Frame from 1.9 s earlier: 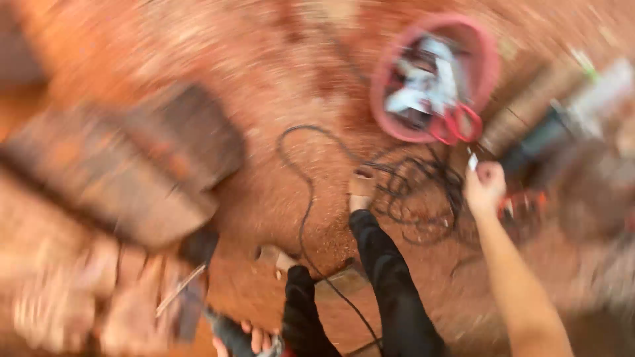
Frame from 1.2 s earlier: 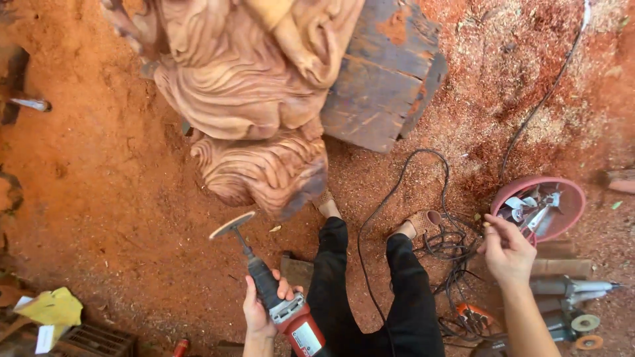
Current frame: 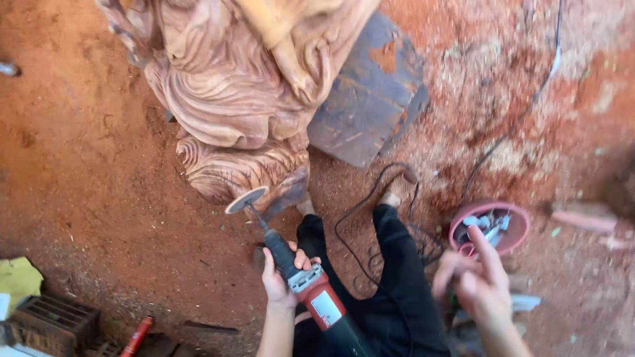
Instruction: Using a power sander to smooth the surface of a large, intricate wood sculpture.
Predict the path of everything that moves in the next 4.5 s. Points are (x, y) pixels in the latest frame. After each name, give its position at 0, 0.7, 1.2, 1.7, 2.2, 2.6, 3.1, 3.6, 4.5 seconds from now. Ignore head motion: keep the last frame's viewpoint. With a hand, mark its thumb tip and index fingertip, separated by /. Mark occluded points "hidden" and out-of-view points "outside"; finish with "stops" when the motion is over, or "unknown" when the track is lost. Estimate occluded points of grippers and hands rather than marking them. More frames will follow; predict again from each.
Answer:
red and black power sander: (308, 281) (363, 278) (302, 257) (263, 231) (360, 153) (390, 76) (370, 82) stops
left hand: (266, 245)/(294, 248) (309, 244)/(343, 240) (254, 229)/(284, 227) (215, 205)/(245, 204) (308, 122)/(344, 116) (360, 12)/(376, 24) (336, 28)/(352, 41) (338, 26)/(352, 38) (340, 31)/(319, 41)

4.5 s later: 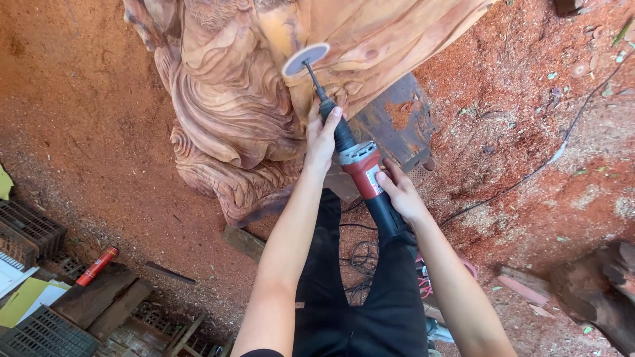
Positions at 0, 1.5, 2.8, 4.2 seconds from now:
red and black power sander: (357, 156) (354, 155) (318, 171) (351, 157)
left hand: (342, 107)/(323, 98) (340, 109)/(341, 114) (310, 130)/(309, 117) (340, 112)/(341, 114)
right hand: (379, 172)/(385, 158) (372, 174)/(372, 160) (332, 193)/(337, 174) (368, 178)/(372, 166)

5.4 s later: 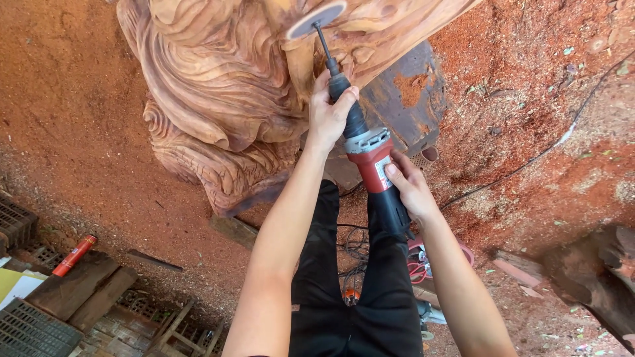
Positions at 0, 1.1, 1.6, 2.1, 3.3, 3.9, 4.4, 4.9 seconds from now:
red and black power sander: (368, 144) (390, 137) (397, 135) (385, 134) (392, 134) (405, 130) (432, 123) (437, 118)
left hand: (359, 91)/(356, 93) (387, 78)/(378, 74) (385, 75)/(381, 81) (371, 72)/(366, 77) (377, 69)/(370, 77) (394, 69)/(384, 72) (429, 58)/(408, 51) (425, 57)/(397, 44)
right hand: (388, 165)/(389, 148) (410, 160)/(411, 146) (423, 157)/(425, 141) (410, 158)/(419, 140) (421, 154)/(425, 138) (431, 152)/(424, 140) (461, 139)/(453, 127) (467, 133)/(457, 120)

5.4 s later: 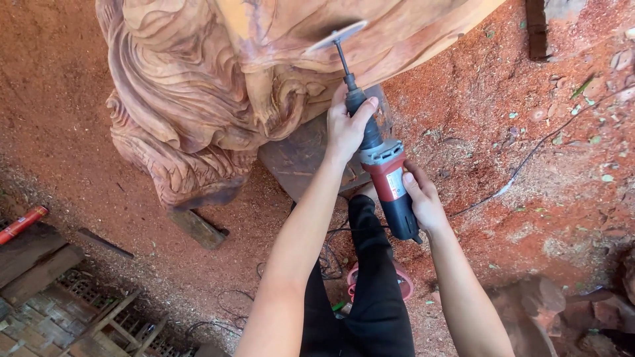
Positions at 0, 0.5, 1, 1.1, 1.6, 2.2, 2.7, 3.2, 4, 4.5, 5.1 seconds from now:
red and black power sander: (381, 156) (396, 151) (396, 151) (396, 150) (386, 152) (448, 132) (480, 113) (512, 95) (440, 135) (427, 143) (326, 162)
left hand: (376, 103)/(363, 88) (393, 95)/(378, 81) (388, 96)/(375, 85) (390, 95)/(377, 85) (378, 97)/(367, 87) (432, 68)/(423, 64) (464, 43)/(454, 46) (483, 30)/(459, 23) (423, 75)/(416, 80) (413, 84)/(399, 77) (315, 110)/(311, 106)
right hand: (406, 171)/(405, 159) (419, 171)/(417, 156) (424, 170)/(425, 156) (423, 170)/(424, 156) (414, 169)/(417, 157) (489, 150)/(494, 132) (524, 129)/(523, 109) (559, 109)/(557, 81) (476, 150)/(476, 132) (455, 161)/(454, 146) (350, 186)/(351, 178)

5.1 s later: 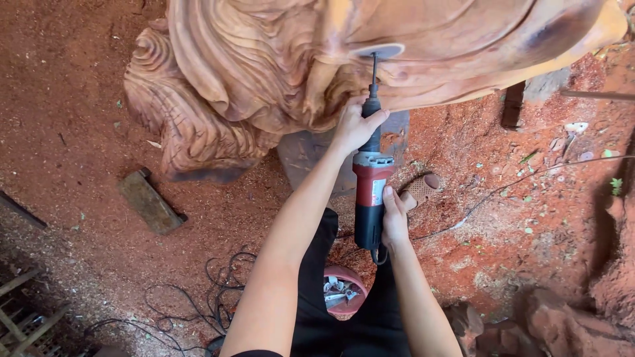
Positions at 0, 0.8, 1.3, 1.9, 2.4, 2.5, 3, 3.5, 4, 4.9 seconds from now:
red and black power sander: (373, 162) (365, 145) (373, 134) (359, 157) (313, 253) (292, 257) (241, 262) (305, 180) (315, 206) (214, 257)
left hand: (387, 112)/(378, 108) (326, 101)/(334, 105) (337, 97)/(346, 101) (318, 117)/(334, 125) (277, 222)/(288, 227) (260, 229)/(270, 234) (218, 231)/(221, 234) (275, 161)/(278, 158) (283, 179)/(291, 183) (234, 214)/(237, 226)
right hand: (387, 188)/(383, 182) (414, 173)/(420, 155) (415, 158)/(427, 137) (407, 178)/(419, 154) (474, 241)/(473, 234) (475, 254)/(487, 255) (351, 283)/(358, 261) (366, 195)/(367, 166) (368, 238)/(372, 210) (198, 324)/(215, 301)

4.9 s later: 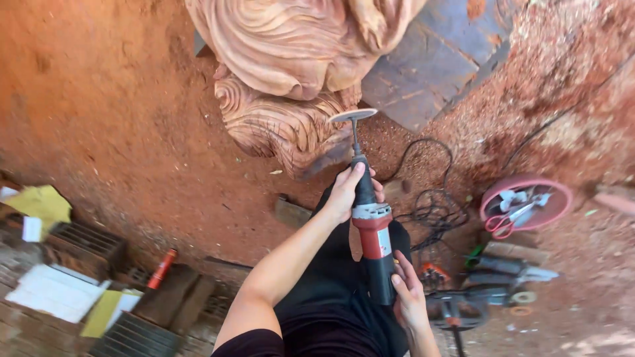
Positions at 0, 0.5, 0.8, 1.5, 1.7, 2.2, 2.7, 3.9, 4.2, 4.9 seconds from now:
red and black power sander: (371, 213) (331, 218) (309, 205) (290, 199) (286, 199) (278, 204) (275, 201) (265, 212) (268, 214) (272, 227)
cigarette: (397, 263) (341, 258) (311, 256) (271, 252) (269, 252) (260, 257) (271, 251) (265, 260) (272, 260) (276, 270)
left hand: (363, 164)/(372, 175) (346, 187)/(338, 190) (329, 173)/(321, 176) (320, 176)/(320, 174) (315, 175)/(317, 170) (308, 184)/(304, 181) (301, 176)/(303, 169) (287, 187)/(291, 170) (289, 189)/(293, 172) (292, 204)/(289, 202)
right hand: (395, 275)/(397, 253) (338, 278)/(335, 261) (307, 265)/(313, 248) (265, 259)/(276, 247) (262, 259)/(274, 247) (250, 265)/(265, 252) (255, 259)/(276, 247) (249, 269)/(270, 254) (256, 269)/(278, 255) (261, 278)/(282, 264)

